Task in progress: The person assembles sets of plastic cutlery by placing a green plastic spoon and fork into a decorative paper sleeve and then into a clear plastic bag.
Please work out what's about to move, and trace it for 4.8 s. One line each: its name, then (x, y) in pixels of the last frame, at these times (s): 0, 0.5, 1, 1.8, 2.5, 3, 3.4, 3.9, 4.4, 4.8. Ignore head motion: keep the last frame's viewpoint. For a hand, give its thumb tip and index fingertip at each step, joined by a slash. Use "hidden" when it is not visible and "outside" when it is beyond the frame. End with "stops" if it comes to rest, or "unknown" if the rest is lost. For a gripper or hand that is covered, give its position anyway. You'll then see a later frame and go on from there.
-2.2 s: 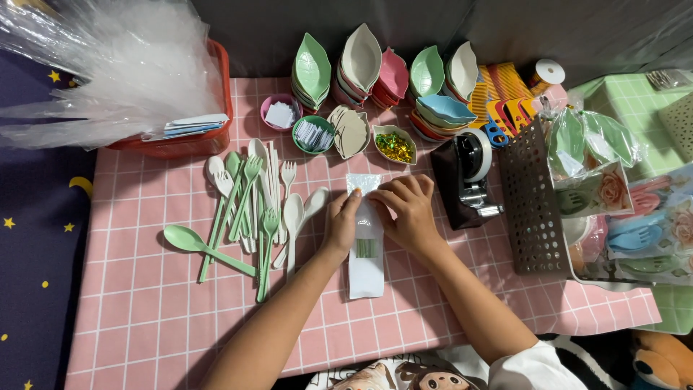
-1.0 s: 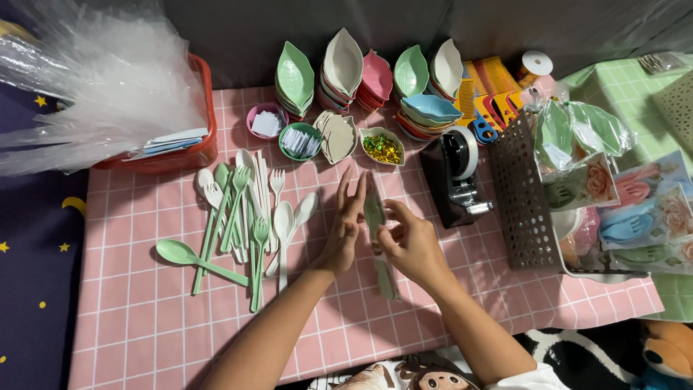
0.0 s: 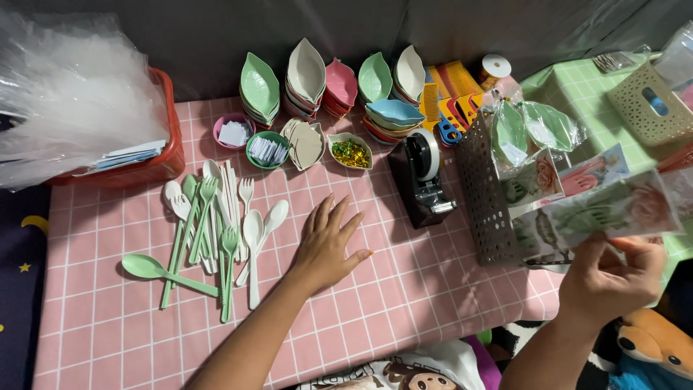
bagged green cutlery set in floral sleeve: (593, 217) (545, 212) stops
floral paper sleeve: hidden hidden hidden hidden (61, 155) (275, 280) (316, 235) (316, 224) (332, 200) (329, 202)
clear plastic bag: hidden hidden hidden hidden hidden hidden hidden outside (312, 179) (333, 220)
clear plastic bag: hidden hidden hidden hidden hidden hidden hidden hidden (305, 129) (311, 166)
left hand: (369, 251)/(361, 212) (364, 245)/(358, 210) (306, 204)/(314, 189) outside outside (227, 240)/(208, 214) (175, 193)/(175, 178) outside (328, 238)/(331, 234) (354, 285)/(353, 254)
right hand: (604, 234)/(609, 249) (637, 245)/(665, 262) (348, 218)/(339, 190) (319, 227)/(311, 204) (318, 226)/(311, 204) (336, 238)/(312, 232) (321, 232)/(333, 246) (321, 224)/(337, 237) (351, 194)/(331, 195) (331, 203)/(327, 200)

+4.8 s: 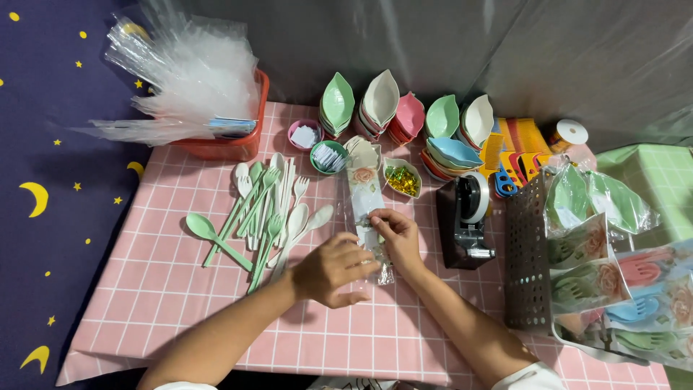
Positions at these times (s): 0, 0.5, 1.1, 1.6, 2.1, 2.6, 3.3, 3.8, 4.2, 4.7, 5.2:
floral paper sleeve: (368, 217) (360, 230) (353, 245) (351, 239) (350, 237) (351, 235) (351, 235) (350, 235) (353, 234) (361, 223) (365, 219)
clear plastic bag: (368, 233) (364, 247) (358, 261) (352, 257) (355, 256) (356, 253) (356, 253) (357, 255) (357, 255) (360, 245) (351, 259)
clear plastic bag: (362, 179) (353, 190) (339, 210) (308, 165) (177, 67) (130, 40) (119, 31) (169, 61) hidden hidden hidden
left hand: (371, 297)/(378, 268) (339, 222)/(343, 204) (356, 245)/(352, 198) (274, 145)/(299, 125) (149, 40)/(165, 35) (177, 30)/(185, 39) (192, 62)/(192, 61) (211, 77)/(219, 81) (273, 52)/(260, 40) (333, 194)/(321, 183) (324, 204)/(313, 173)
right hand: (371, 218)/(367, 214) (359, 232)/(357, 231) (350, 250)/(350, 249) (353, 243)/(349, 243) (353, 242)/(349, 246) (353, 241)/(351, 246) (352, 240)/(351, 246) (353, 243)/(351, 248) (354, 238)/(350, 242) (365, 232)/(360, 234) (367, 224)/(358, 222)

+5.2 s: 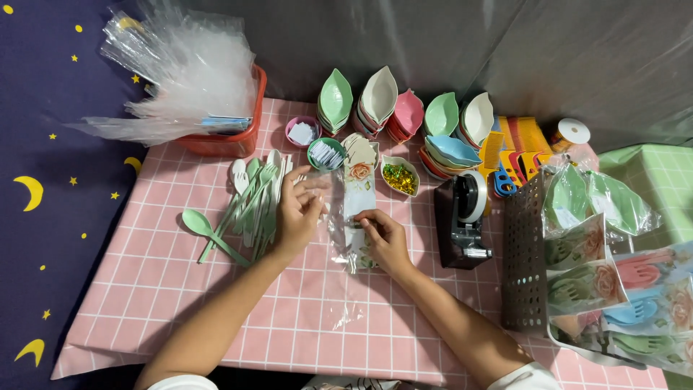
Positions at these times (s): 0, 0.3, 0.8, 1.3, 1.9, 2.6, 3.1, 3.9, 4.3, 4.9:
floral paper sleeve: (361, 214) (366, 208) (364, 206) (363, 207) (362, 207) (361, 210) (371, 203) (361, 207) (358, 212) (366, 208)
clear plastic bag: (345, 255) (336, 291) (332, 301) (329, 307) (320, 307) (297, 302) (299, 303) (319, 310) stops
left hand: (320, 199)/(308, 168) (335, 232)/(337, 200) (342, 243)/(354, 218) (343, 225)/(348, 221) (348, 229)/(348, 227) (347, 232)/(349, 234) (353, 236)/(355, 227) (340, 226)/(344, 227) (339, 222)/(342, 224) (343, 231)/(341, 223)
right hand: (363, 220)/(354, 218) (366, 215)/(357, 208) (355, 224)/(356, 217) (358, 222)/(357, 219) (357, 223)/(357, 224) (360, 217)/(359, 220) (371, 206)/(369, 210) (373, 202)/(356, 214) (378, 203)/(357, 218) (392, 204)/(365, 214)

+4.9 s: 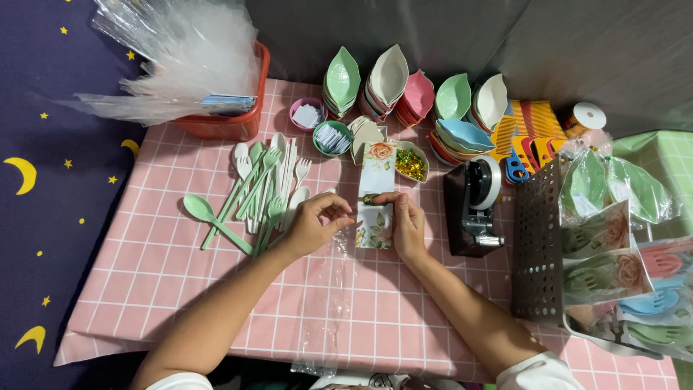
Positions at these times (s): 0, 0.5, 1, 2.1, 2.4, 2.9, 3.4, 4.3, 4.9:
floral paper sleeve: (376, 195) (414, 175) (450, 96) (397, 114) (400, 116) (391, 123) (370, 140) (374, 148) (367, 154)
clear plastic bag: (325, 298) (367, 271) (388, 258) (382, 241) (383, 240) (354, 244) (323, 239) (334, 243) (338, 241)
left hand: (352, 219)/(350, 211) (345, 207)/(342, 205) (376, 182)/(372, 177) (368, 180)/(363, 177) (366, 178)/(358, 175) (361, 173)/(350, 165) (358, 167)/(347, 150) (364, 172)/(357, 158) (355, 167)/(351, 167)
right hand: (403, 192)/(374, 202) (432, 196)/(402, 198) (469, 132)/(430, 113) (430, 129)/(394, 131) (429, 128)/(392, 133) (417, 131)/(382, 141) (392, 141)/(367, 145) (404, 136)/(375, 137) (396, 134)/(364, 144)

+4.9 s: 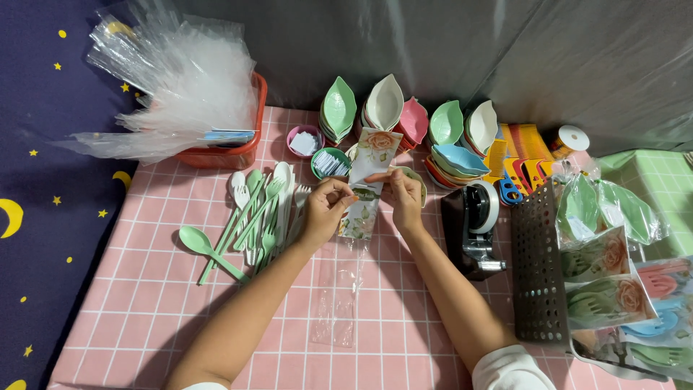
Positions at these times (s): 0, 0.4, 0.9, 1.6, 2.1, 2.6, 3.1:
floral paper sleeve: (368, 183) (365, 183) (364, 187) (369, 191) (361, 210) (361, 220) (355, 238)
left hand: (355, 196)/(351, 195) (352, 191)/(346, 192) (352, 190)/(348, 189) (359, 195)/(355, 194) (357, 195)/(347, 181) stops
right hand: (396, 164)/(365, 173) (388, 166)/(366, 159) (393, 176)/(367, 177) (397, 168)/(372, 171) (378, 176)/(358, 186) (396, 174)/(376, 165) (389, 180)/(360, 175)

